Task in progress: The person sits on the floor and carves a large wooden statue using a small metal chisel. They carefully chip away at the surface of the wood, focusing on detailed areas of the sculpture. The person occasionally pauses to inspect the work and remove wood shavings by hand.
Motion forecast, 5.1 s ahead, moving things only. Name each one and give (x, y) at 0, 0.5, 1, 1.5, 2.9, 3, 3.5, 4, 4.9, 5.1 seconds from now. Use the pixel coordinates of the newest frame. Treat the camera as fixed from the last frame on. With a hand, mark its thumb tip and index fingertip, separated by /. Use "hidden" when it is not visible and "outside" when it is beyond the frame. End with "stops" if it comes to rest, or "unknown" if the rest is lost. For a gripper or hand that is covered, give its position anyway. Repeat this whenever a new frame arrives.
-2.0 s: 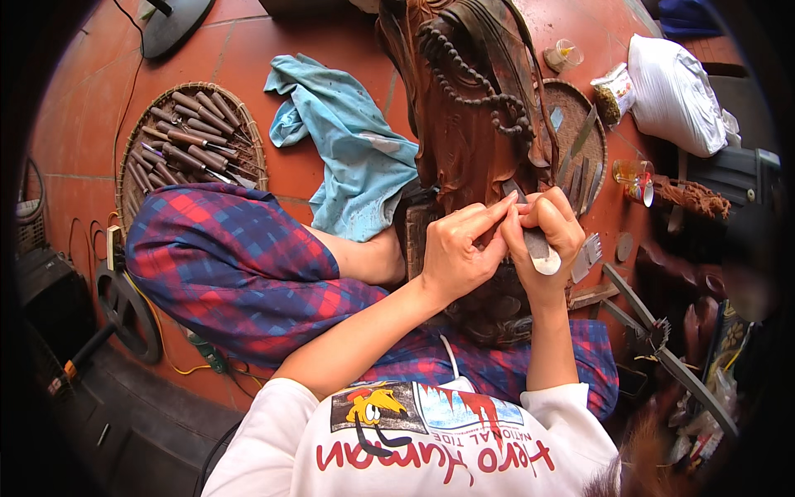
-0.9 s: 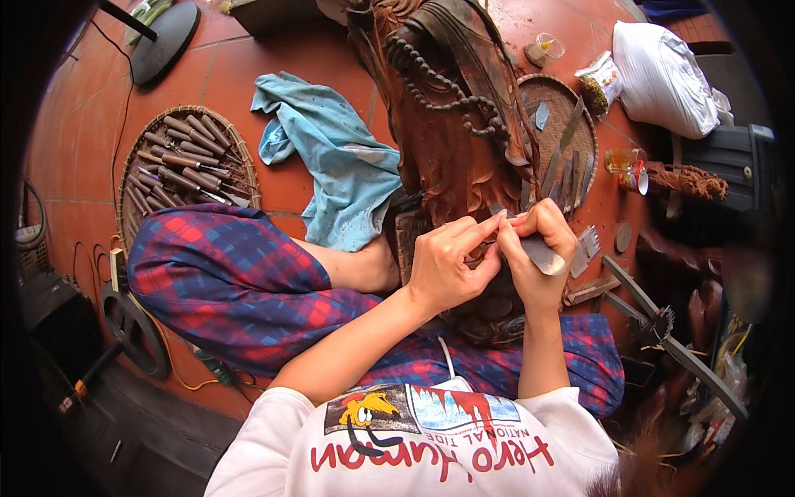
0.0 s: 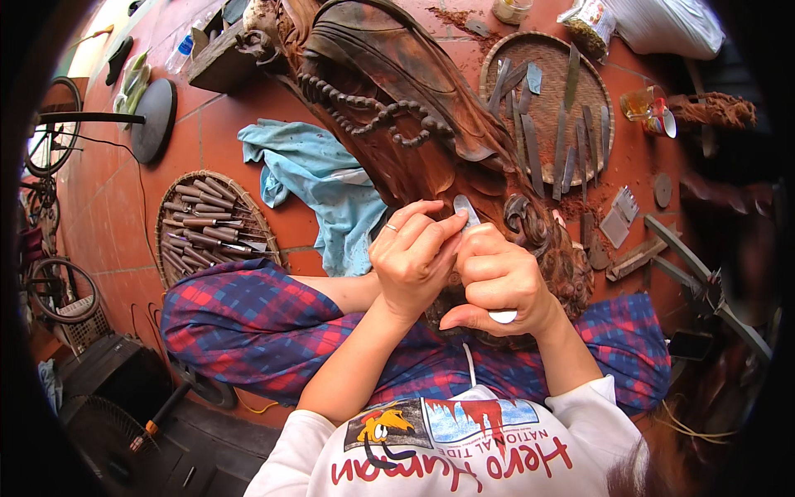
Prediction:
flat metal scraper blade: (483, 257) (484, 241) (497, 254) (493, 242) (503, 269) (481, 256) (509, 281) (511, 275) (479, 250) (478, 244)
left hand: (460, 228)/(458, 212) (463, 220)/(457, 209) (470, 229)/(466, 221) (471, 220)/(463, 216) (479, 245)/(475, 241) (471, 239)/(465, 233) (480, 257)/(478, 250) (485, 262)/(484, 246) (480, 311)/(453, 216) (485, 313)/(451, 208)
right hand: (441, 340)/(482, 302) (440, 296)/(485, 291) (462, 282)/(494, 290) (463, 277)/(495, 287) (454, 295)/(496, 306) (440, 293)/(483, 304) (473, 296)/(503, 276) (484, 267)/(499, 263) (458, 248)/(461, 244) (459, 238)/(462, 235)

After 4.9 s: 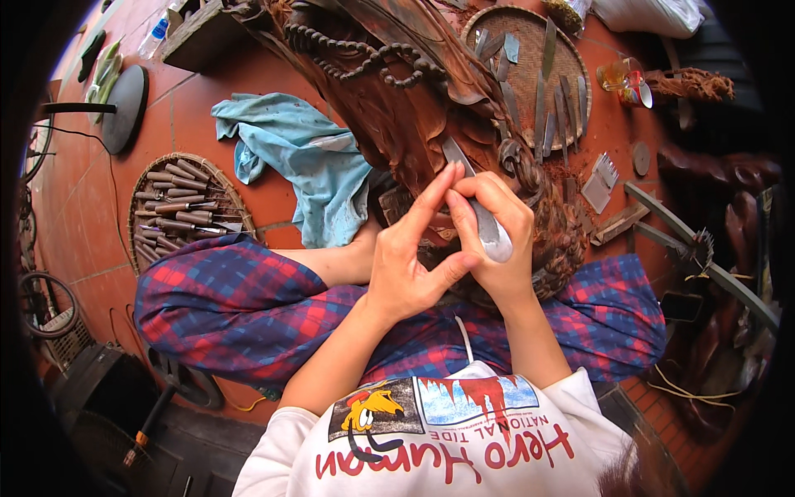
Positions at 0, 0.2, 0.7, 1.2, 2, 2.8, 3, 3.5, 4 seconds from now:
flat metal scraper blade: (476, 200) (475, 193) (501, 210) (501, 204) (522, 258) (521, 192) (504, 173) (511, 189) (505, 192)
left hand: (483, 264)/(446, 168) (488, 266)/(444, 159) (500, 281)/(455, 172) (507, 282)/(465, 173) (505, 281)/(497, 283) (495, 232)/(482, 159) (486, 222)/(472, 151) (494, 239)/(473, 160) (495, 244)/(476, 165)
right hand: (454, 200)/(456, 196) (454, 189)/(457, 185) (468, 194)/(473, 197) (476, 192)/(480, 198) (505, 239)/(510, 193) (498, 187)/(516, 186) (483, 168)/(510, 177) (484, 175)/(508, 184) (486, 181)/(508, 193)

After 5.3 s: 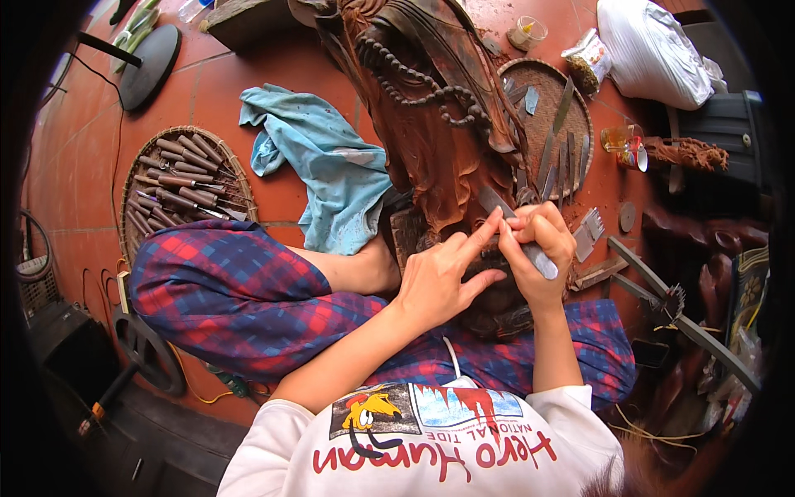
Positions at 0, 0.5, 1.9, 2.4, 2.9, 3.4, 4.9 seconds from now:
flat metal scraper blade: (517, 231) (516, 232) (522, 244) (538, 292) (513, 297) (514, 264) (514, 233)
left hand: (498, 278)/(498, 209) (496, 277)/(496, 204) (494, 283)/(498, 214) (502, 300)/(512, 261) (510, 314)/(485, 338) (475, 247)/(488, 219) (484, 251)/(490, 211)
right hand: (502, 223)/(519, 236) (498, 221)/(513, 232) (503, 227)/(519, 239) (509, 279)/(524, 279) (496, 283)/(508, 252) (496, 255)/(512, 242) (493, 218)/(514, 231)

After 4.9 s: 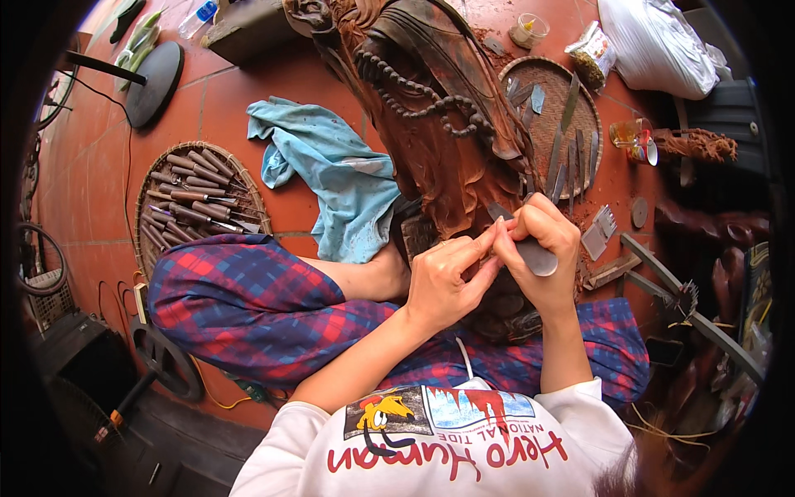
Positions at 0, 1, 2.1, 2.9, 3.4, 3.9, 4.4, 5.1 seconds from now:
flat metal scraper blade: (520, 240) (514, 234) (507, 267) (510, 245) (533, 253) (520, 232) (531, 256) (531, 263)
left hand: (492, 259)/(496, 218) (492, 264)/(495, 214) (484, 270)/(500, 229) (481, 271)/(500, 223) (497, 281)/(512, 228) (495, 278)/(504, 222) (499, 284)/(510, 236) (498, 283)/(511, 241)
right hand: (499, 226)/(520, 238) (495, 230)/(513, 241) (489, 257)/(502, 266) (496, 237)/(498, 238) (511, 236)/(508, 247) (505, 228)/(503, 240) (510, 244)/(513, 249) (510, 251)/(511, 254)

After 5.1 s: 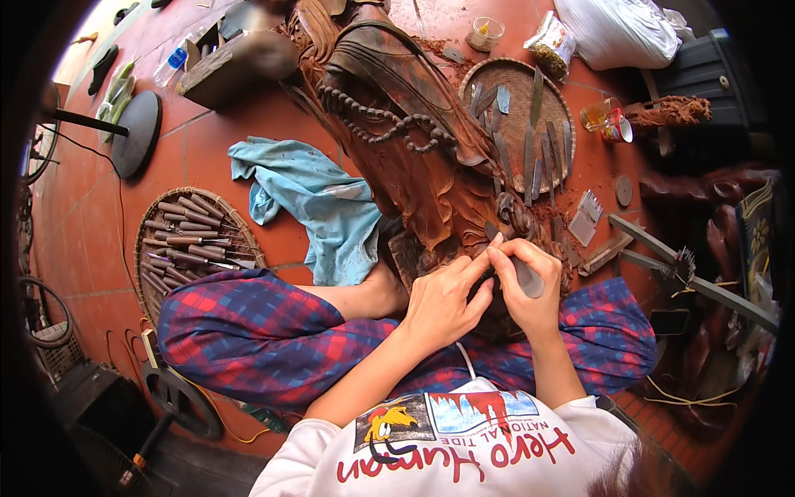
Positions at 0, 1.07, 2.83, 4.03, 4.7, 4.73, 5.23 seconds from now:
flat metal scraper blade: (513, 260) (540, 262) (524, 252) (534, 251) stops
right hand: (491, 252)/(492, 255) (539, 255)/(529, 266) (514, 251)/(507, 258) (529, 249)/(523, 256) stops

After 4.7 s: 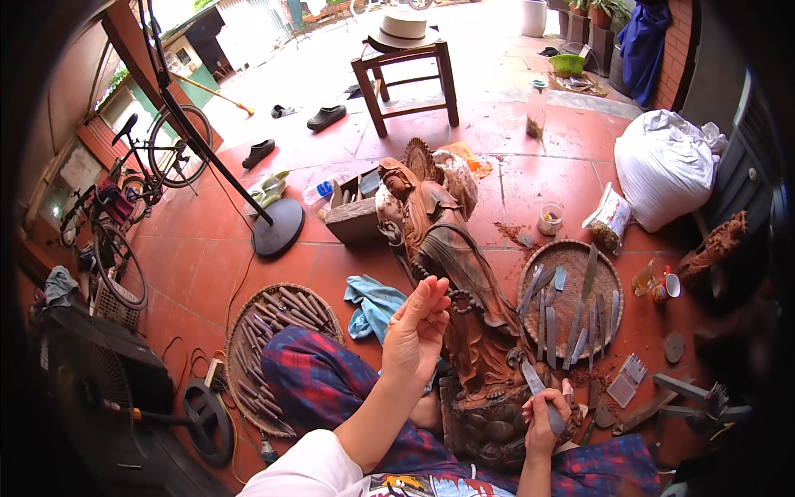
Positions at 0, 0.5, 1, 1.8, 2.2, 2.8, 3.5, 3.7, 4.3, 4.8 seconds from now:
left hand: (414, 290)/(428, 279) (419, 289)/(426, 282) (413, 296)/(418, 297) (455, 328)/(486, 353) (512, 472)/(520, 468) (450, 480)/(511, 484) (341, 470)/outside (346, 480)/outside (351, 428)/(438, 410) (419, 457)/(447, 443)

